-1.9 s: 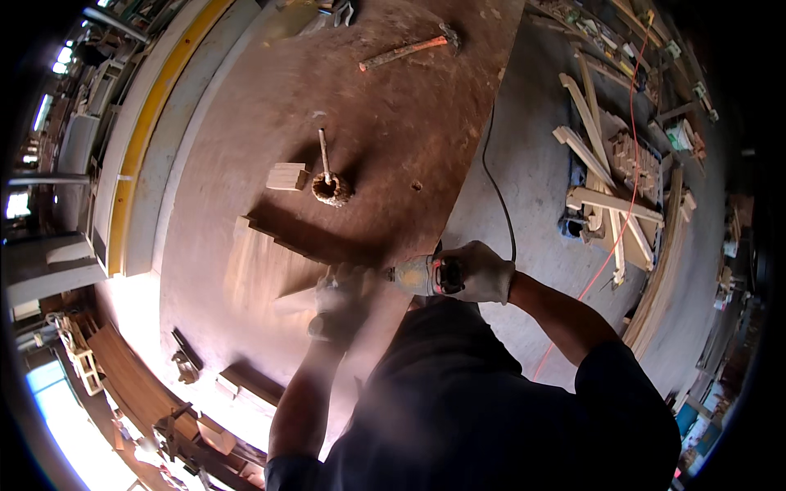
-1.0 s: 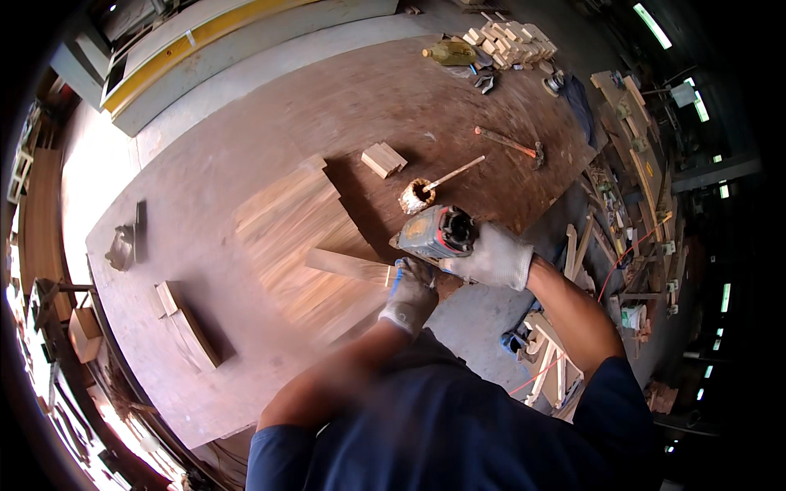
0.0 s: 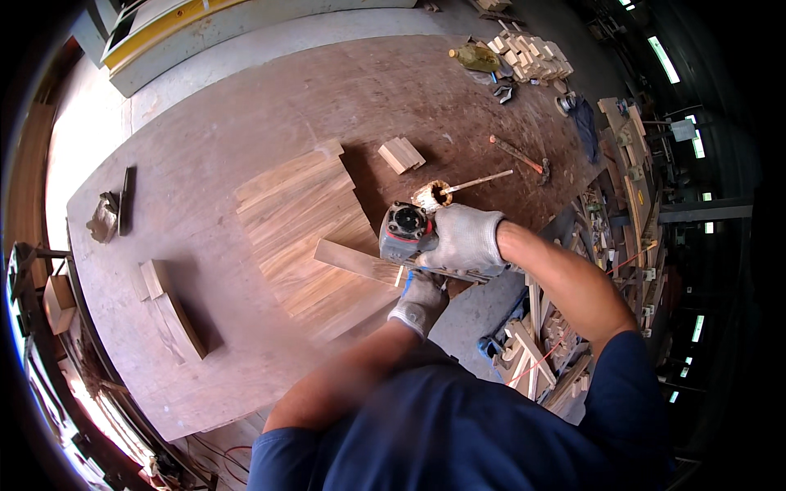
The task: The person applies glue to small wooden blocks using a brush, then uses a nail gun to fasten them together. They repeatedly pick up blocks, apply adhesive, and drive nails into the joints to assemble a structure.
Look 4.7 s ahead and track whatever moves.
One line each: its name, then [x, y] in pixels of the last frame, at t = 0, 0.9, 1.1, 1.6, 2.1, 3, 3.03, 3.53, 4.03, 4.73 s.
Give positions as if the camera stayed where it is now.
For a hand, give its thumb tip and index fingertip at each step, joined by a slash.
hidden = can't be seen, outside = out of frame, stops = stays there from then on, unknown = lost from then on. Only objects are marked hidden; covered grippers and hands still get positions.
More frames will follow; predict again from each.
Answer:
pneumatic nail gun: [415, 237] [407, 232] [406, 234] [398, 239] [391, 241] [453, 235] [463, 238] [502, 208] [495, 219] [496, 223]
curved wooden slat with end block: [381, 269] [381, 269] [381, 268] [381, 269] [381, 270] [381, 265] [379, 266] [399, 263] [377, 267] [391, 268]
left hand: [447, 280]/[446, 264] [442, 280]/[448, 254] [442, 281]/[450, 256] [447, 276]/[448, 254] [445, 271]/[442, 244] [440, 280]/[437, 267] [440, 282]/[436, 270] [395, 266]/[386, 237] [360, 297]/[346, 269] [393, 288]/[374, 287]
right hand: [426, 262]/[447, 256] [422, 256]/[433, 248] [421, 259]/[439, 253] [415, 264]/[439, 259] [412, 265]/[433, 257] [464, 265]/[479, 256] [473, 267]/[490, 256] [503, 224]/[510, 211] [472, 247]/[482, 220] [436, 297]/[443, 265]

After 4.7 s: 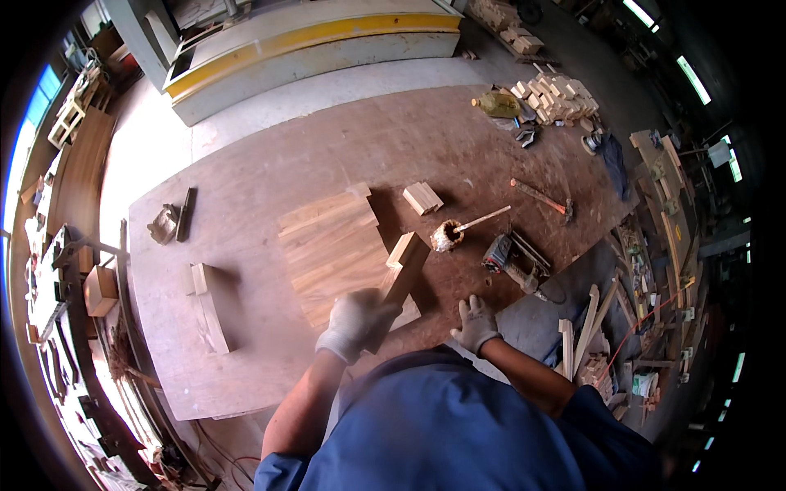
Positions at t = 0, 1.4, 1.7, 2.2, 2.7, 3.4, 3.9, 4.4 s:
curved wooden slat with end block: [393, 288] [228, 306] stops
curved wooden slat: [391, 324] [391, 324] [381, 321] [373, 285] [369, 306] [369, 306] hidden hidden
small wooden block: hidden hidden hidden hidden [421, 198] [407, 213] [458, 262] [457, 254]
left hand: [397, 309]/[384, 309] [307, 321]/[306, 327] [330, 346]/[327, 351] [320, 296]/[307, 291] [375, 237]/[367, 216] [405, 230]/[388, 197] [450, 299]/[431, 246] [446, 260]/[445, 252]
right hand: [453, 331]/[462, 301] [434, 324]/[442, 304] [412, 327]/[417, 312] [409, 309]/[414, 300] [446, 332]/[463, 298] [441, 335]/[458, 302] [454, 279]/[447, 282] [453, 277]/[464, 271]

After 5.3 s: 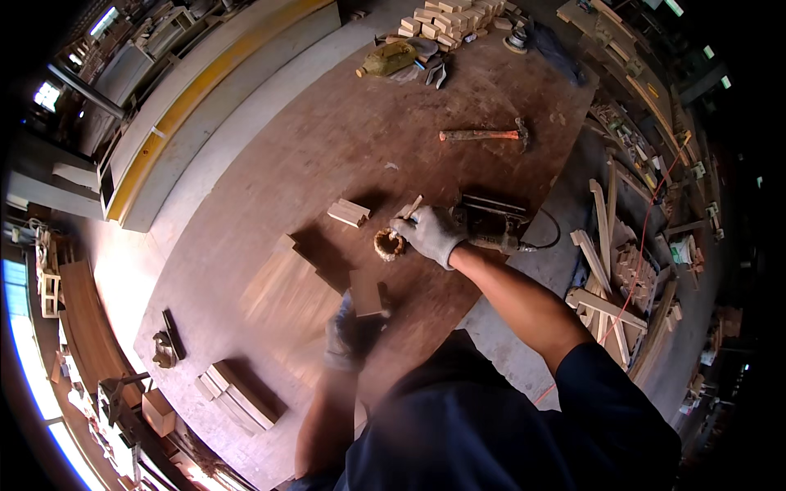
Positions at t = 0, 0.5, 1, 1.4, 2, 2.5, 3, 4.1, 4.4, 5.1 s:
long wooden glue brush: [408, 214] [411, 226] [436, 220] [442, 226] [454, 244] [452, 239] [449, 275] [466, 256] [463, 282] [470, 256]
small wooden block: [366, 292] [368, 293] [365, 289] [363, 285] [383, 282] [382, 281] [378, 279] [377, 284] stops
left hand: [358, 297]/[373, 285] [379, 305]/[373, 288] [380, 303]/[375, 283] [382, 300]/[372, 279] [388, 288]/[388, 269] [361, 281]/[384, 267] [378, 289]/[383, 268] [353, 283]/[377, 268] [350, 284]/[374, 269] [360, 289]/[379, 274]
right hand: [395, 224]/[401, 223] [395, 235]/[402, 236] [433, 214]/[429, 219] [443, 215]/[439, 221] [476, 223]/[462, 231] [470, 225]/[457, 227] [464, 261]/[452, 261] [484, 244]/[470, 241] [469, 271]/[456, 269] [481, 247]/[468, 246]

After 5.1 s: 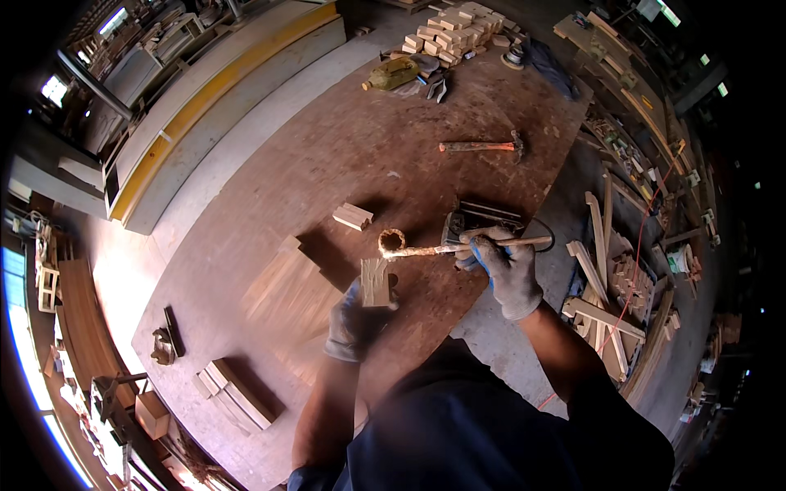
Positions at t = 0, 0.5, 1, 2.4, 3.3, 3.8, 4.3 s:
long wooden glue brush: [467, 247] [463, 260] [460, 263] [444, 293] [465, 255] [466, 241] [414, 218]
small wooden block: [375, 282] [373, 281] [371, 278] [375, 276] [377, 284] [374, 284] [337, 302]
left hand: [363, 286]/[380, 272] [371, 289]/[379, 271] [365, 284]/[376, 266] [372, 286]/[376, 271] [360, 285]/[381, 272] [352, 286]/[378, 274] [327, 304]/[330, 288]
right hand: [477, 242]/[464, 241] [471, 262]/[461, 254] [469, 275]/[459, 266] [445, 299]/[435, 294] [470, 258]/[460, 253] [478, 242]/[468, 236] [403, 221]/[405, 221]

